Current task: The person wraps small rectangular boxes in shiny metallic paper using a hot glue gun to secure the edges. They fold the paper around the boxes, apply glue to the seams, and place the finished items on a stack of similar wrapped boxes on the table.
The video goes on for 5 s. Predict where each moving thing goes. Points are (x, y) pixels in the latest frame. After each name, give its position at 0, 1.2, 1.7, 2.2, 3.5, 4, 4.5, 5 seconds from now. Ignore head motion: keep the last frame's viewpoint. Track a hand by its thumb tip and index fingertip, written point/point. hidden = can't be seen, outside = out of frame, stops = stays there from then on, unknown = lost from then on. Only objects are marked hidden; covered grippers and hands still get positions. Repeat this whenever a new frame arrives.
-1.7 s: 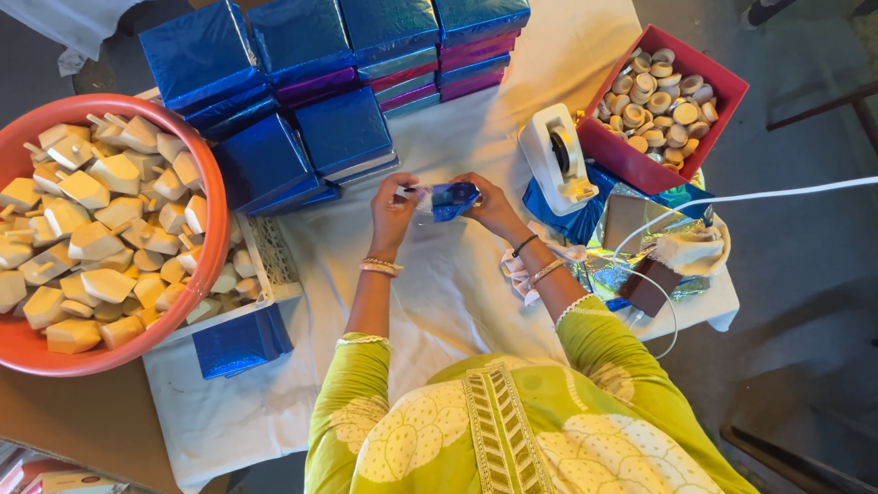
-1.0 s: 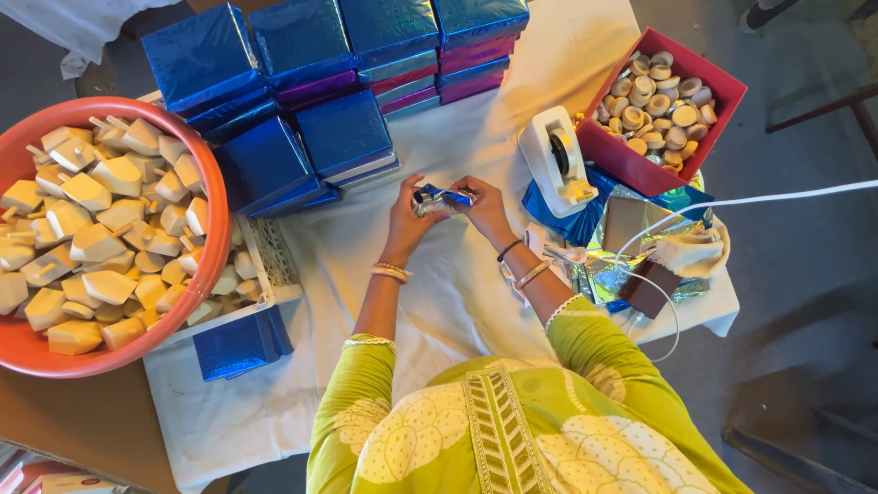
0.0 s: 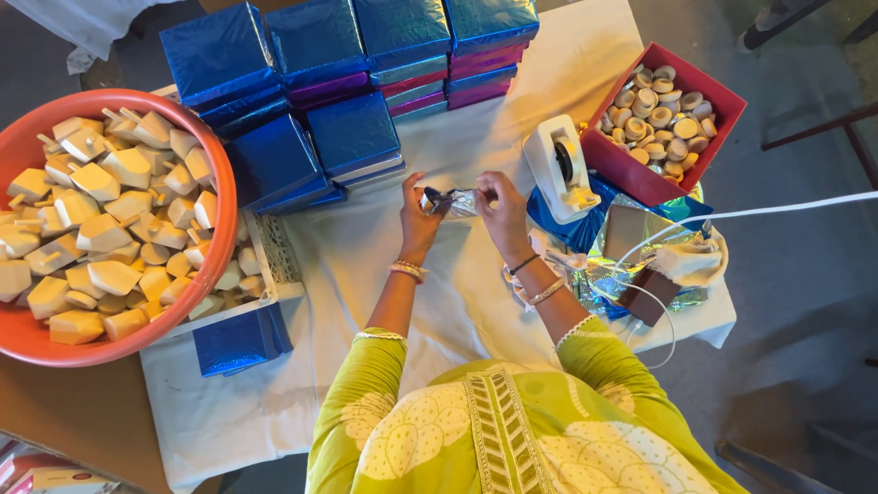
left hand: (450, 202)/(422, 172) (447, 196)/(421, 177) (443, 196)/(420, 176) (423, 205)/(415, 200) (422, 210)/(421, 206) (436, 216)/(437, 206) (452, 233)/(448, 206) (454, 236)/(448, 207)
right hand: (473, 192)/(481, 177) (464, 200)/(468, 192) (450, 207)/(451, 197) (452, 215)/(432, 202) (450, 214)/(430, 202) (451, 212)/(442, 196) (457, 208)/(453, 190) (457, 193)/(443, 169)

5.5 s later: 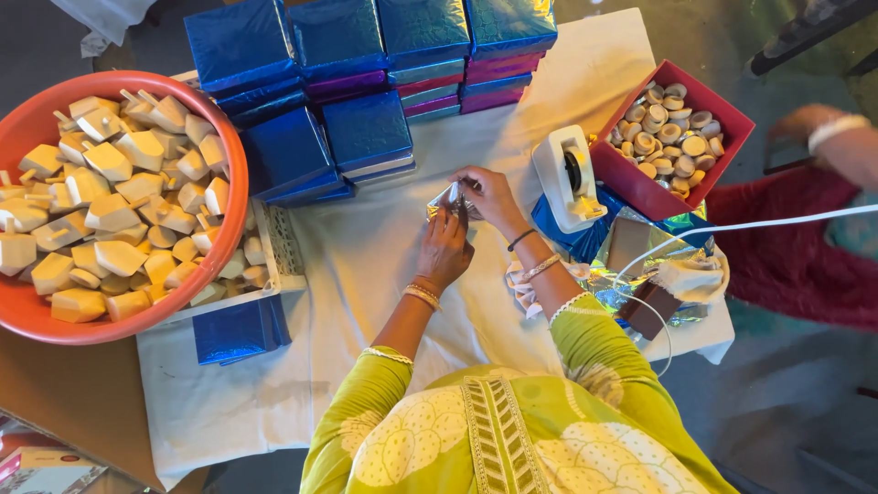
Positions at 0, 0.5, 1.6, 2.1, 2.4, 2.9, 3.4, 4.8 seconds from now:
left hand: (465, 244)/(460, 214) (462, 244)/(461, 210) (438, 212)/(433, 196) (443, 203)/(443, 191) (449, 203)/(450, 195) (444, 204)/(449, 195) (454, 206)/(446, 194) (428, 216)/(436, 201)
right hand: (460, 185)/(452, 178) (459, 186)/(457, 180) (474, 203)/(477, 189) (476, 199)/(474, 186) (476, 202)/(473, 189) (477, 205)/(470, 196) (468, 205)/(474, 191) (469, 228)/(468, 214)

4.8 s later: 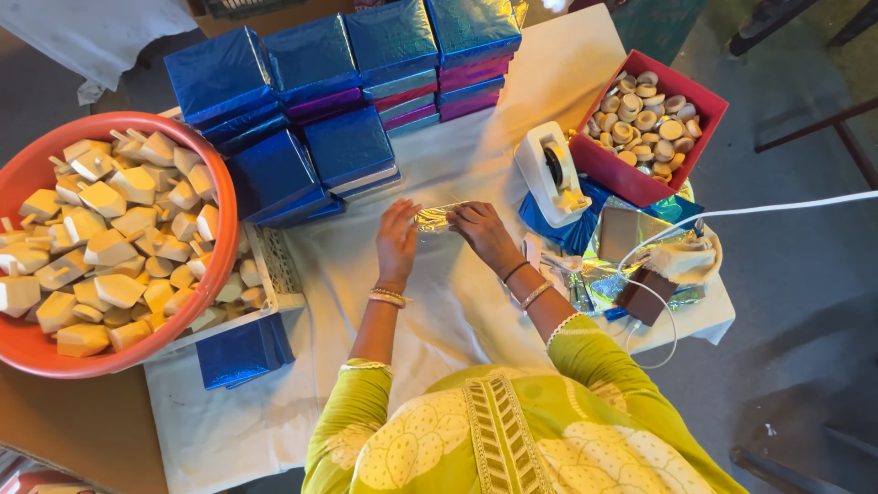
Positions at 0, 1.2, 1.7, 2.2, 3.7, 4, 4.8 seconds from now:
left hand: (411, 223)/(416, 208) (425, 241)/(450, 220) stops
right hand: (452, 231)/(449, 217) (460, 234)/(465, 219) (592, 190)/(597, 182) (576, 195)/(584, 193) (552, 240)/(554, 238) (484, 220)/(488, 219) (457, 224)/(470, 209)

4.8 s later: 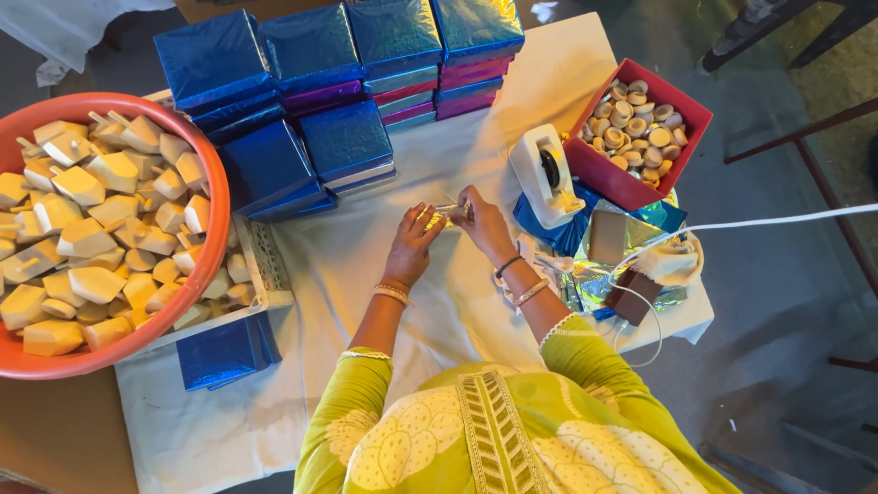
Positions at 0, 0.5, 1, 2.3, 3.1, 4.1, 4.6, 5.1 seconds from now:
small box wrapped in silver and blue foil: (442, 215) (444, 213) (445, 213) (442, 222) (336, 130) (331, 114) stops
small dark brown box: (632, 296) (632, 296) (632, 296) (632, 296) (632, 296) (632, 296) (632, 296) (645, 281)
left hand: (422, 238)/(444, 217) (435, 236)/(427, 205) (431, 231)/(423, 212) (410, 236)/(401, 205) (354, 260)/(338, 241) (374, 302)/(358, 281) (378, 321)/(364, 295) (382, 328)/(372, 305)
right hand: (452, 216)/(465, 202) (474, 220)/(482, 208) (502, 248)/(507, 241) (498, 226)/(503, 200) (366, 131)/(371, 109) (416, 321)/(403, 297) (519, 299)/(517, 290) (594, 282)/(595, 270)

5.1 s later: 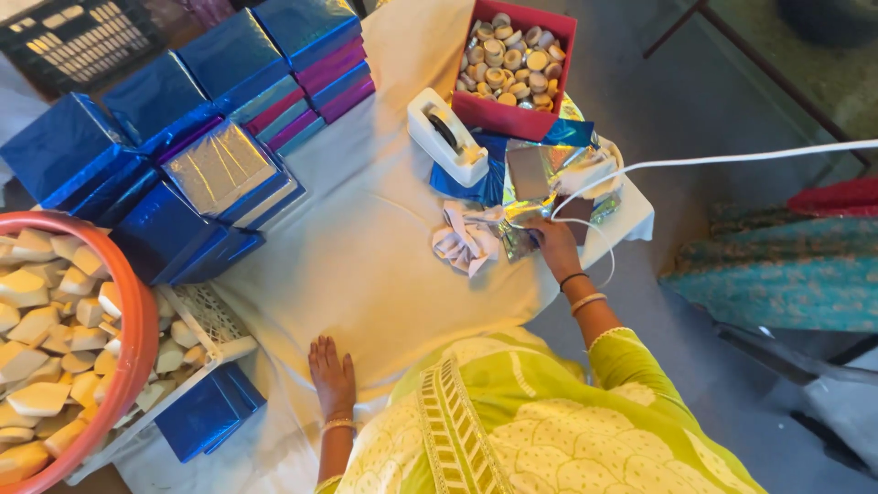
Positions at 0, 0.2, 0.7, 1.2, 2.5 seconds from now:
small tan cardboard box: (528, 173) (528, 173) (528, 173) (528, 173) (501, 184)
left hand: (347, 354)/(329, 336) (350, 359)/(340, 345) (412, 287)/(416, 279) (478, 218)/(477, 211) (481, 233)/(493, 222)
right hand: (532, 235)/(529, 223) (539, 219)/(542, 212) (526, 229)/(531, 226) (496, 207)/(511, 193) (494, 204)/(509, 167)

